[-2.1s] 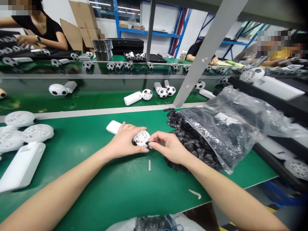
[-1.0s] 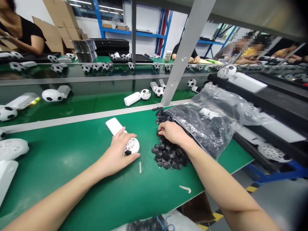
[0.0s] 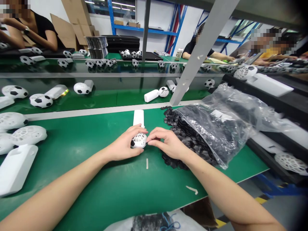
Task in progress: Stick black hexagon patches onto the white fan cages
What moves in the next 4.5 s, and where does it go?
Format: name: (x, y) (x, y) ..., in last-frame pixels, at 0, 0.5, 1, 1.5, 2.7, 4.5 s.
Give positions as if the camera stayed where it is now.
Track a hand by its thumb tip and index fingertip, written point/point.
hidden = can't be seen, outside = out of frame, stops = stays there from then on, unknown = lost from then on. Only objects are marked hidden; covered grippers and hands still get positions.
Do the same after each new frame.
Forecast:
white soccer-ball handheld fan: (139, 132) (138, 130) (139, 130) (141, 134) (141, 134) (123, 80)
black hexagon patch: (152, 141) (152, 141) (151, 141) (148, 136) (141, 143) hidden
left hand: (141, 150)/(148, 135) (144, 146)/(147, 134) (146, 146)/(143, 131) (134, 147)/(143, 133) (140, 146)/(143, 135) (28, 153)/(34, 139)
right hand: (148, 143)/(147, 144) (143, 144)/(147, 143) (152, 144)/(152, 143) (150, 138)/(146, 137) (143, 143)/(144, 143) (161, 124)/(155, 124)

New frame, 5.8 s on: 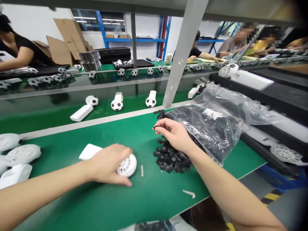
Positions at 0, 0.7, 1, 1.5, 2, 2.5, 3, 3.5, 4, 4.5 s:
white soccer-ball handheld fan: (115, 160) (121, 154) (121, 153) (127, 151) (122, 152) (123, 147) (122, 146) (122, 146) (120, 146) (124, 145)
black hexagon patch: (154, 128) (131, 158) (130, 158) (131, 157) (130, 156) (127, 155) (125, 154) stops
black hexagon patch: hidden hidden hidden hidden hidden (144, 160) (144, 160) (138, 155) (131, 155) (132, 158)
left hand: (131, 184)/(131, 156) (136, 164)/(134, 138) (135, 163)/(134, 139) (135, 158)/(135, 140) (126, 153)/(136, 137) (122, 153)/(134, 138) (119, 150)/(133, 139) (126, 158)/(134, 139) (136, 159)/(134, 141) (135, 162)/(136, 140)
right hand: (156, 128)/(155, 129) (132, 159)/(135, 159) (133, 157)/(136, 149) (133, 156)/(131, 143) (160, 143)/(160, 146) (146, 145)/(142, 147) (146, 163)/(145, 160) (141, 156)/(139, 157) (134, 156)/(136, 153) (155, 155)/(154, 153)

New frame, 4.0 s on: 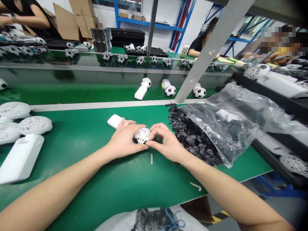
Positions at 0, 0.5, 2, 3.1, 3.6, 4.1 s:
white soccer-ball handheld fan: (133, 132) (137, 131) (139, 129) (142, 127) (146, 129) (146, 132)
black hexagon patch: hidden hidden hidden (168, 123) (160, 128) (143, 141)
left hand: (149, 147)/(147, 129) (147, 149)/(149, 129) (149, 149)/(150, 133) (145, 146)/(145, 130) (143, 145)/(146, 132) (143, 145)/(147, 132)
right hand: (148, 143)/(150, 140) (165, 145)/(165, 143) (151, 141)/(149, 141) (169, 124)/(169, 123) (162, 128)/(159, 128) (147, 141)/(146, 143)

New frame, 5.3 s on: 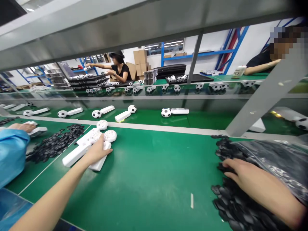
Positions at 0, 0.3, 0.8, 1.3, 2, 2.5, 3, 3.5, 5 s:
white soccer-ball handheld fan: (103, 150) (154, 157) (182, 163) stops
black hexagon patch: hidden (212, 162) (196, 165) (194, 166) (195, 168) (195, 167) (191, 163) (198, 167) (194, 167)
left hand: (111, 147)/(106, 135) (154, 164)/(157, 141) (192, 172)/(193, 148) (197, 171)/(194, 151) (198, 177)/(195, 150) (195, 170)/(194, 151) (195, 169)/(192, 150) (186, 168)/(189, 149) (195, 172)/(192, 154)
right hand: (226, 171)/(222, 169) (218, 166)/(213, 166) (203, 169)/(196, 169) (195, 167)/(199, 167) (198, 169)/(196, 175) (197, 167)/(195, 153) (195, 167)/(190, 161) (201, 169)/(197, 167) (196, 168)/(193, 151)

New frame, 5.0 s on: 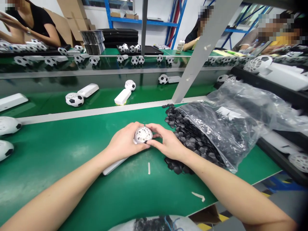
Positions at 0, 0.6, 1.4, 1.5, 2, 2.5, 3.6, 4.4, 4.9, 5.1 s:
white soccer-ball handheld fan: (134, 145) (133, 139) (132, 137) (132, 137) (131, 136) (135, 134) (140, 132) (141, 130) (145, 133) (145, 133)
black hexagon patch: (146, 142) (141, 145) (137, 145) (136, 145) (137, 145) (136, 143) hidden hidden hidden hidden
black hexagon patch: hidden (159, 134) (152, 140) (151, 142) (146, 145) (146, 145) hidden hidden hidden hidden
black hexagon patch: hidden hidden hidden hidden hidden (166, 118) (148, 146) (143, 144) hidden hidden
left hand: (148, 145)/(145, 130) (134, 144)/(147, 128) (140, 148)/(149, 129) (147, 151)/(147, 128) (150, 148)/(146, 129) (146, 148)/(149, 131) (149, 149)/(152, 135) (146, 148)/(145, 132) (134, 148)/(146, 134) (134, 148)/(146, 135)
right hand: (148, 142)/(144, 127) (159, 133)/(159, 129) (154, 142)/(151, 142) (153, 144)/(151, 145) (150, 144)/(151, 146) (164, 120)/(163, 120) (150, 145)/(152, 146) (160, 138)/(159, 139) (161, 131)/(156, 132) (156, 134)/(153, 136)

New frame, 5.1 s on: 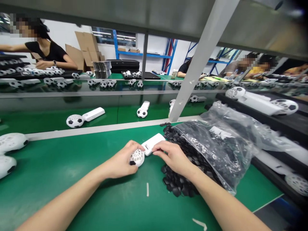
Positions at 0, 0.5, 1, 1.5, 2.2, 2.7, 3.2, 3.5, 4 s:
white soccer-ball handheld fan: (145, 151) (145, 151) (127, 115) (147, 114) stops
white soccer-ball handheld fan: (6, 167) (6, 167) (6, 167) (71, 161) (135, 155) (136, 155) (135, 160) stops
black hexagon patch: (153, 153) (144, 160) hidden hidden hidden hidden hidden hidden hidden
black hexagon patch: hidden hidden hidden hidden hidden hidden (161, 148) (146, 165) (146, 163)
left hand: (134, 166)/(146, 153) (144, 162)/(146, 153) (135, 128)/(130, 115) unknown
right hand: (155, 152)/(152, 154) (143, 158)/(145, 160) unknown

